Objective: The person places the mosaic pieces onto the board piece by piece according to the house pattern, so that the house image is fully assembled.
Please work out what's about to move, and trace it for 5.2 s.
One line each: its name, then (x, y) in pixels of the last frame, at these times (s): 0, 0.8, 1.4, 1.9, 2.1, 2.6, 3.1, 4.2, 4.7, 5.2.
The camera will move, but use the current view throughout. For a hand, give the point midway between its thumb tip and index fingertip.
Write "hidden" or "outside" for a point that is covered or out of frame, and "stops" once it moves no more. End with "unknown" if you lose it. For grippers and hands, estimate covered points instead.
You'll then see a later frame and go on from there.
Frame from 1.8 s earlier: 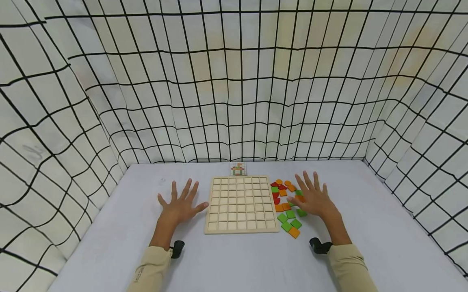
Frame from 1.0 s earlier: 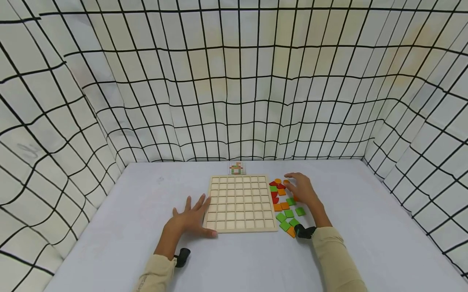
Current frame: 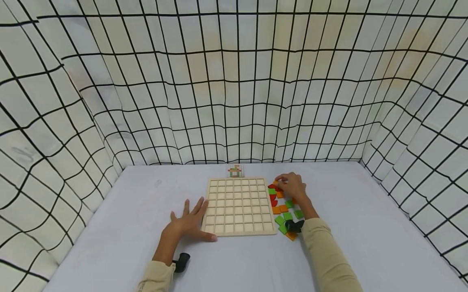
round orange mosaic piece: (276, 182) (277, 183) (276, 182) (270, 181) (264, 181) (248, 181) (239, 183) stops
right hand: (267, 181) (268, 181) (268, 181) (261, 181) (255, 180) (238, 182) (230, 183) stops

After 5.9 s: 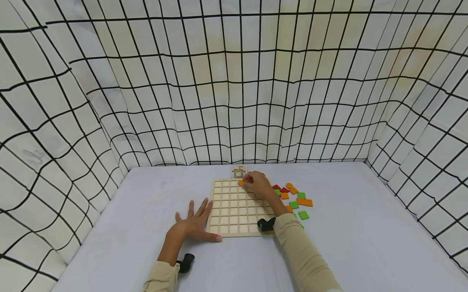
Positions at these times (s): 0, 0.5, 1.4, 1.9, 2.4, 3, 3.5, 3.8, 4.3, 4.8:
round orange mosaic piece: (289, 186) (289, 186) (289, 185) (289, 185) (288, 185) (287, 183) (275, 181) (267, 182) (254, 183) (250, 183)
right hand: (234, 182) (240, 180) (274, 180) (279, 185) (279, 185) (277, 183) (264, 180) (257, 182) (243, 183) (239, 183)

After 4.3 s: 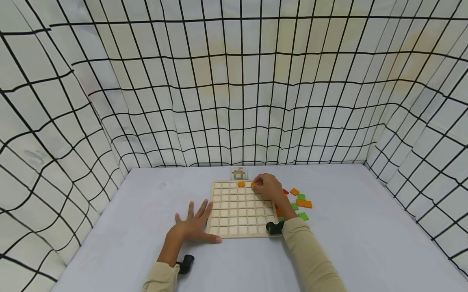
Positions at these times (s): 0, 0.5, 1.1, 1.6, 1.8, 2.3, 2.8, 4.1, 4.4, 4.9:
right hand: (243, 185) (239, 184) (238, 183) (238, 183) (239, 183) (240, 184) (242, 184) (269, 181) (278, 184) (284, 191)

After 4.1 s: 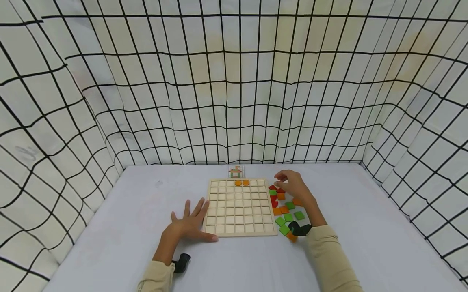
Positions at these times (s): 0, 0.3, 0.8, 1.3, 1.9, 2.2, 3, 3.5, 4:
square orange mosaic piece: hidden hidden (291, 191) (291, 191) (288, 188) (279, 186) (254, 188) (243, 189) (239, 189)
right hand: (266, 180) (275, 183) (281, 190) (281, 190) (278, 188) (270, 185) (244, 188) (233, 188) (230, 188)

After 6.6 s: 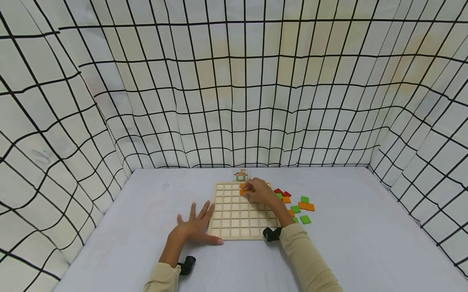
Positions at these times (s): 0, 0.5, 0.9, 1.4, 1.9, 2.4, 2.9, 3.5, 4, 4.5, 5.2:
right hand: (235, 191) (251, 188) (266, 188) (269, 189) (270, 188) (272, 189) (270, 189) (272, 190) (272, 190) (272, 190) (264, 187)

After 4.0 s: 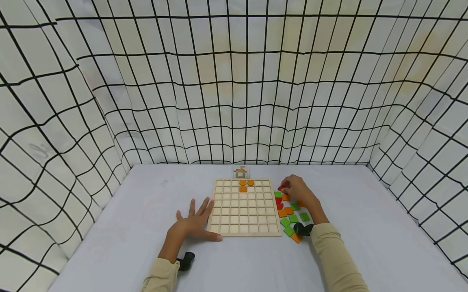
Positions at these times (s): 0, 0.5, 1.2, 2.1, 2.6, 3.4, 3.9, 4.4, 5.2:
red quarter-circle mosaic piece: (281, 187) (281, 187) (273, 183) (244, 189) (232, 193) (227, 195) stops
right hand: (272, 188) (271, 188) (264, 184) (235, 190) (223, 193) (218, 196) (218, 196) (218, 195) (228, 190)

